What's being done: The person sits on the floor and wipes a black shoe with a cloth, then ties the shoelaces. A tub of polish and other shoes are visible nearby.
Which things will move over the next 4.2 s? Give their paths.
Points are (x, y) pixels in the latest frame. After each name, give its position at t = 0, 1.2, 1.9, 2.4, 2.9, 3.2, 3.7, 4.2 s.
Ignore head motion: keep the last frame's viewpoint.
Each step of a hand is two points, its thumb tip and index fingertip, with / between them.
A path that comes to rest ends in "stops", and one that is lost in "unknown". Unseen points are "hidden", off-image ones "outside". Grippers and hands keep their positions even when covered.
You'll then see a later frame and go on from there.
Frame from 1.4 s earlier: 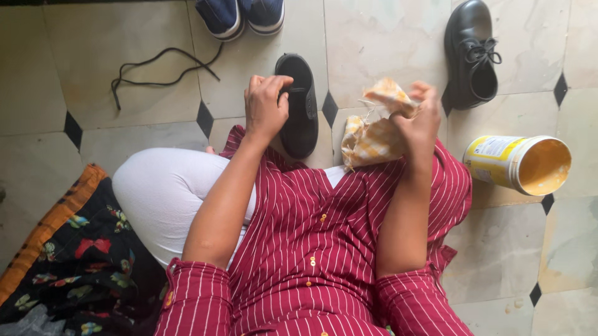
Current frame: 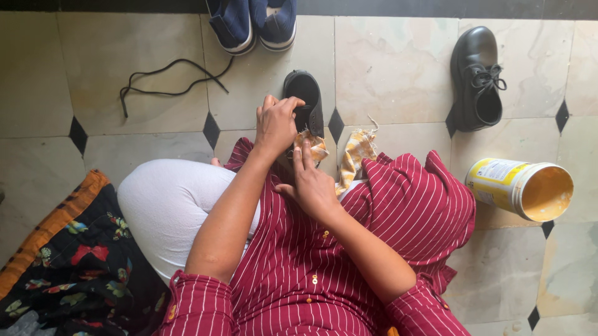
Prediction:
black leather shoe: (304, 114) (288, 300) hidden hidden hidden hidden hidden (261, 163)
yellow and white checked cloth: (336, 151) (350, 127) (414, 84) (320, 106) (406, 67) (351, 85) (332, 71) (310, 77)
left hand: (293, 115)/(301, 104) (311, 94)/(311, 84) (328, 98)/(327, 90) (318, 69)/(319, 68) (314, 52)/(313, 35) (340, 101)/(343, 66) (328, 75)/(330, 61) (291, 46)/(291, 12)
right hand: (277, 190)/(300, 147) (364, 119)/(363, 94) (466, 80)/(509, 51) (316, 93)/(319, 83) (418, 44)/(418, 53) (361, 55)/(354, 53) (330, 70)/(337, 40) (306, 97)/(313, 54)

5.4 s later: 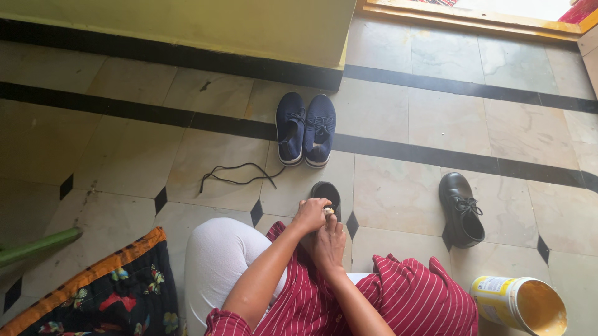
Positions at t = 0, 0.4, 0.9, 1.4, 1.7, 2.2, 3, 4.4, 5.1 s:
black leather shoe: (324, 211) (325, 212) (330, 214) (323, 218) (321, 214) (320, 220) (321, 220) (328, 226) (327, 229)
yellow and white checked cloth: (329, 217) (336, 214) (348, 244) (335, 218) (330, 215) (337, 211) (331, 214) (349, 253) (343, 226)
right hand: (313, 232)/(323, 215) (326, 225)/(334, 212) (324, 238)/(331, 226) (332, 234)/(333, 219) (324, 229)/(326, 221) (331, 227)/(336, 208) (324, 234)/(327, 214) (329, 257)/(324, 254) (352, 238)/(342, 227)

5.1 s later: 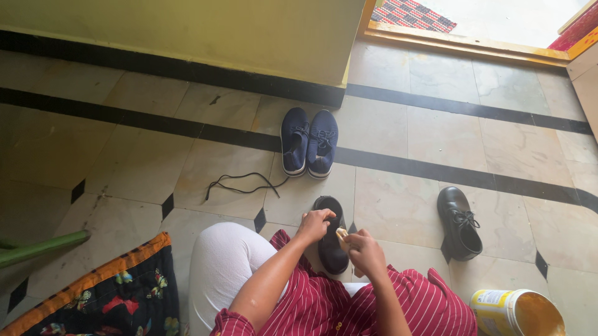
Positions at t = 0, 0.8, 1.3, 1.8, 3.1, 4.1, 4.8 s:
black leather shoe: (331, 235) (332, 234) (332, 236) (327, 238) (328, 247) (321, 241) (315, 241)
yellow and white checked cloth: (344, 239) (329, 265) (353, 259) (338, 227) (355, 227) (353, 229) (337, 258)
left hand: (328, 223)/(334, 215) (327, 222)/(333, 215) (326, 222)/(333, 215) (326, 223)/(332, 216) (328, 238)/(340, 239) (337, 243)/(340, 243) (333, 229)/(323, 219)
right hand: (353, 251)/(343, 240) (331, 274)/(328, 274) (353, 263)/(357, 260) (341, 248)/(336, 225) (359, 237)/(357, 220) (362, 240)/(355, 222) (335, 255)/(336, 247)

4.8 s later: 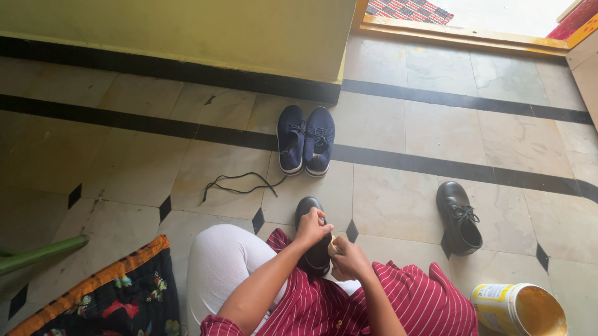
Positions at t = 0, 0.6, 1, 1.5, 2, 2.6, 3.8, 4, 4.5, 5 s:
yellow and white checked cloth: (336, 256) (333, 224) (334, 240) (335, 243) (334, 244) (348, 240) (334, 242) (334, 244) (345, 245) (337, 244)
right hand: (334, 252)/(335, 245) (337, 234)/(332, 215) (336, 248)/(331, 231) (336, 246)/(338, 232) (336, 248)/(337, 232) (352, 238)/(354, 222) (334, 252)/(335, 236) (334, 253)/(336, 238) (349, 244)/(346, 230) (342, 249)/(337, 237)

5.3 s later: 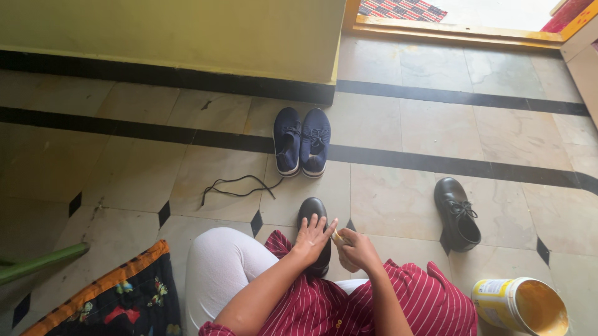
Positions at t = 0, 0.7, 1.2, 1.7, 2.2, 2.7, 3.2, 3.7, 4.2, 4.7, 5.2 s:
black leather shoe: (314, 238) (315, 228) (319, 233) (324, 233) (326, 237) (326, 239) (329, 241) (327, 226) (327, 220) stops
yellow and white checked cloth: (341, 246) (350, 229) (369, 228) (356, 217) (340, 238) (379, 237) (368, 275) (352, 248) (348, 226) (381, 219) (376, 225)
black shoelace: (240, 186) (240, 186) (240, 186) (240, 186) (240, 186) (240, 186) (229, 194) (229, 194) (230, 192) (226, 194) (259, 216)
left hand: (319, 240)/(335, 216) (318, 222)/(334, 216) (313, 234)/(307, 240) (319, 239)/(309, 228) (322, 242)/(315, 228) (313, 222)/(305, 221) (245, 204)/(247, 191) (254, 200)/(257, 192) (256, 203)/(258, 199) (276, 178)/(275, 175) (326, 234)/(331, 230)
right hand: (344, 246)/(338, 234) (357, 231)/(357, 215) (371, 229)/(381, 212) (357, 233)/(354, 208) (353, 252)/(340, 244) (383, 232)/(385, 220) (355, 261)/(360, 259) (350, 240)/(355, 226) (349, 224)/(351, 211) (368, 226)/(377, 212) (318, 230)/(324, 211)

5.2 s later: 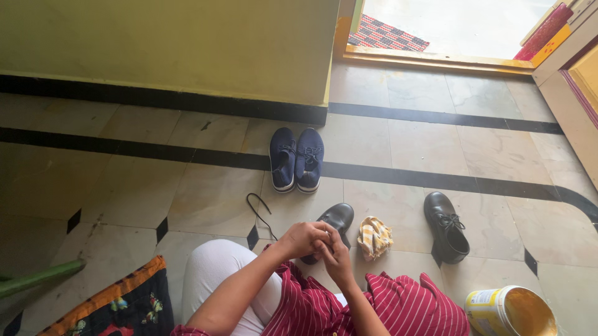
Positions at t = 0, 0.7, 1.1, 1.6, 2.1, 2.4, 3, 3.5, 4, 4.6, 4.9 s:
yellow and white checked cloth: (375, 237) (375, 237) (368, 232) (368, 237) (360, 254) (345, 251) (336, 244) (339, 250) (334, 249) (335, 250) (374, 255)
left hand: (325, 244)/(329, 241) (323, 242)/(328, 230) (325, 231)/(325, 229) (322, 227)/(321, 224) (343, 239)/(340, 238) (350, 254)/(340, 249) (337, 230)/(340, 224) (338, 230)/(340, 226) (339, 233)/(338, 229) (319, 214)/(326, 215) (259, 184)/(261, 181)
right hand: (317, 240)/(322, 222) (328, 235)/(323, 243) (362, 245)/(378, 234) (381, 237)/(382, 236) (389, 230)/(387, 236) (343, 237)/(339, 235) (358, 233)/(344, 230) (343, 238)/(348, 231) (341, 237)/(344, 230) (344, 238)/(345, 235) (398, 229)/(392, 227)

